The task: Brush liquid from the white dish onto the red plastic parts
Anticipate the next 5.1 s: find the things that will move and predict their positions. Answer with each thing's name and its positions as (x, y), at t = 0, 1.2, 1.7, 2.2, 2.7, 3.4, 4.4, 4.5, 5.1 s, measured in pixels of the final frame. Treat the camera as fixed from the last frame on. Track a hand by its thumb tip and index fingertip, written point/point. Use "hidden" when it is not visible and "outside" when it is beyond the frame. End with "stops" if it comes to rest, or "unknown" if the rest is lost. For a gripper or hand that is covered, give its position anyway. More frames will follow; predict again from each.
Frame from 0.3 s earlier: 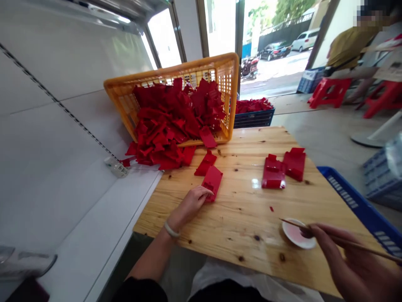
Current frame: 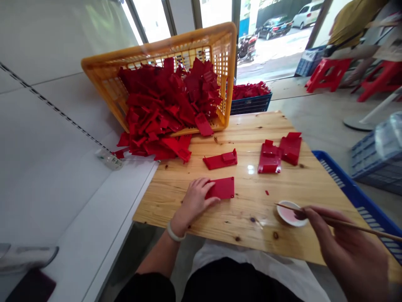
wooden-handled brush: (339, 222) (328, 216) (349, 211) (334, 210) (345, 211) (330, 213) outside outside (331, 214)
red plastic part: (220, 188) (235, 186) (251, 202) (254, 204) (255, 202) (259, 200) (286, 166) (290, 162) (296, 177)
left hand: (216, 197)/(217, 183) (221, 175)/(244, 186) (234, 183)/(266, 205) (235, 185)/(267, 208) (239, 186)/(263, 204) (251, 194)/(262, 195) unknown
right hand: (310, 215)/(307, 210) (308, 215)/(306, 219) (310, 205)/(304, 201) (305, 205)/(301, 202) (310, 206)/(304, 204) (292, 208)/(290, 208) (357, 209)/(352, 206) (364, 210)/(359, 210) (314, 211)/(310, 213)

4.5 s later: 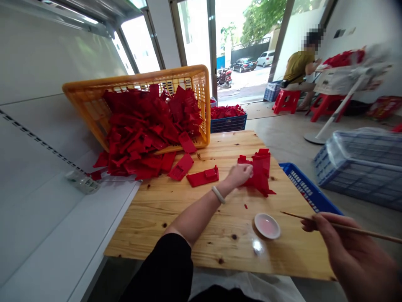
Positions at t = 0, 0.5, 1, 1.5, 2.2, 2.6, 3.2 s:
wooden-handled brush: (340, 226) (296, 224) (289, 226) (297, 221) (291, 222) (284, 221) (290, 227)
red plastic part: (260, 176) (268, 192) stops
red plastic part: (203, 177) (206, 183) (211, 203) (217, 209) (226, 229) stops
left hand: (253, 165)/(254, 169) (210, 182)/(205, 178) (201, 187)/(215, 192) (206, 191)/(224, 197) (215, 204)/(243, 220) (216, 204)/(246, 221) (215, 202)/(243, 217)
right hand: (313, 216)/(313, 217) (283, 221)/(281, 224) (281, 226)/(277, 227) (281, 219)/(286, 227) (265, 216)/(263, 215) (259, 215)/(259, 216) (260, 219)/(258, 218)

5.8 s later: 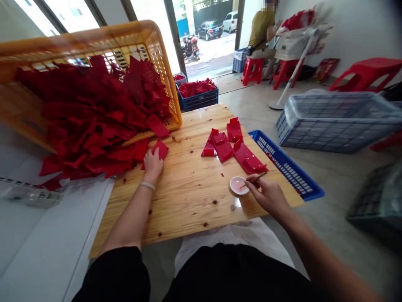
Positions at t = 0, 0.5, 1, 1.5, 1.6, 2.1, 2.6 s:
wooden-handled brush: (254, 180) (258, 180) (263, 176) (254, 181) (250, 182) (245, 183) (253, 182)
red plastic part: (157, 153) (158, 153) (185, 181) (195, 198) stops
left hand: (163, 158)/(158, 148) (165, 157)/(155, 149) (178, 172)/(196, 174) (184, 183)/(218, 195) stops
right hand: (246, 180)/(246, 182) (250, 182)/(251, 186) (250, 177)/(255, 181) (235, 184)/(231, 182) (232, 184)/(228, 183) (230, 185)/(225, 184) (234, 188)/(227, 187)

